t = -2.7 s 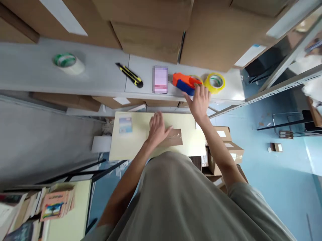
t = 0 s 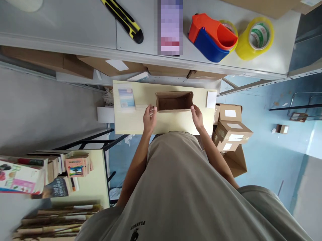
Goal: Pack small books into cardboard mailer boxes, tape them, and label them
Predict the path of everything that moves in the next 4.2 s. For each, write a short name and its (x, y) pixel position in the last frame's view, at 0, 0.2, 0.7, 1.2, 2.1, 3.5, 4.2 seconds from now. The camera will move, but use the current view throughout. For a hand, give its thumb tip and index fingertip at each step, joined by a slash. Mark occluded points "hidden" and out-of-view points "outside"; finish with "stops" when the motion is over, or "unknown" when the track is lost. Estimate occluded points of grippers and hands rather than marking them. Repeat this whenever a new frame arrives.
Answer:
small pale blue book: (127, 98) (127, 98) (126, 98) (127, 92) (173, 106) (174, 108) (174, 108)
left hand: (155, 106)/(152, 104) (142, 103)/(133, 100) (138, 104)/(126, 98) (128, 101)/(127, 98) (163, 104)/(172, 104) (161, 109)/(169, 105) (159, 110)/(169, 105)
right hand: (192, 106)/(191, 104) (193, 104)/(195, 99) (187, 109)/(190, 103) (168, 107)/(166, 100) (182, 105)/(176, 100) (186, 104)/(181, 104) (186, 105)/(180, 104)

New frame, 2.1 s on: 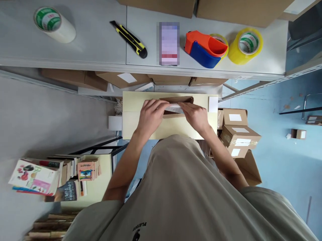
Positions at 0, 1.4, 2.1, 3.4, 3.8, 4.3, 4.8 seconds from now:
left hand: (163, 106)/(172, 106) (164, 113)/(172, 109) (162, 114)/(172, 109) (169, 119)/(170, 115) (171, 116)/(163, 101) (170, 112)/(166, 104) (166, 108)/(164, 107)
right hand: (182, 107)/(176, 103) (188, 108)/(183, 108) (188, 109)/(182, 108) (184, 116)/(184, 109) (183, 116)/(185, 107) (190, 110)/(189, 98) (189, 107)/(188, 106)

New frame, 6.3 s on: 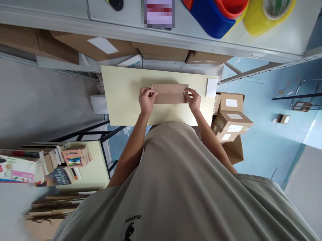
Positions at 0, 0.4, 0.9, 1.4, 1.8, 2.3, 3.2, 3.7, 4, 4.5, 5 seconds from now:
small cardboard mailer box: (170, 94) (170, 98) (172, 102) (170, 98) (170, 98) (170, 98) (170, 98) (170, 98) (170, 98) (170, 98) (174, 102)
orange and blue tape dispenser: (216, 11) (216, 11) (216, 11) (216, 11) (213, 5) (180, 96) (167, 112) (175, 103) (166, 102) (170, 103) (172, 107)
left hand: (156, 93)/(155, 93) (155, 96)/(155, 95) (157, 100)/(158, 100) (167, 65)/(170, 59) (188, 54)/(194, 47) (173, 110)/(172, 107) (158, 100)/(160, 104) (146, 96)/(147, 100) (151, 95)/(151, 99) (156, 100)/(152, 93) (170, 111)/(164, 88)
right hand: (184, 91)/(184, 91) (185, 96)/(185, 95) (187, 100)/(186, 99) (206, 43)/(212, 24) (198, 28)/(212, 12) (172, 105)/(174, 101) (168, 119)/(175, 115) (168, 104)/(187, 109) (159, 101)/(179, 106) (163, 102)/(182, 105) (167, 107)/(183, 108)

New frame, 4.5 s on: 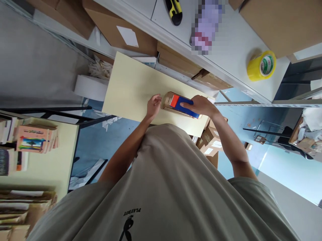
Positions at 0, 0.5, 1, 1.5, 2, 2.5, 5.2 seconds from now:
small cardboard mailer box: (175, 104) (178, 107) (178, 110) (179, 109) (182, 110) (161, 106) (166, 97)
orange and blue tape dispenser: (185, 106) (186, 109) (185, 111) (197, 113) (194, 112) (173, 108) (188, 116)
left hand: (163, 101)/(160, 94) (175, 114)/(175, 93) (178, 113)/(174, 104) (173, 113)/(174, 106) (180, 121)/(183, 102) (159, 112)/(162, 95) (162, 107)/(159, 100)
right hand: (178, 104)/(191, 111) (180, 108)/(192, 113) (178, 108)/(190, 113) (191, 112)/(200, 116) (190, 113)/(196, 110) (167, 107)/(173, 105) (186, 118)/(188, 120)

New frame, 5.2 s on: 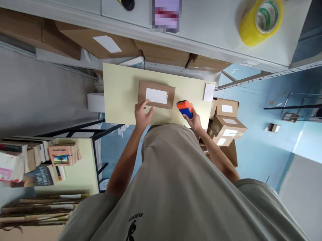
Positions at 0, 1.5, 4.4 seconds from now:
orange and blue tape dispenser: (185, 109) (191, 123) (178, 118)
left hand: (153, 106)/(150, 99) (163, 117)/(162, 118) (156, 100)/(153, 102)
right hand: (182, 112)/(187, 113) (192, 130)/(194, 123) (176, 124)/(178, 118)

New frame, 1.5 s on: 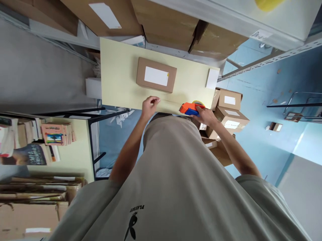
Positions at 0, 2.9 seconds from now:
small cardboard mailer box: (156, 75) (150, 74)
orange and blue tape dispenser: (191, 109) (177, 104)
left hand: (161, 100)/(161, 101) (155, 83)/(152, 85)
right hand: (192, 116)/(195, 109) (175, 110)/(178, 105)

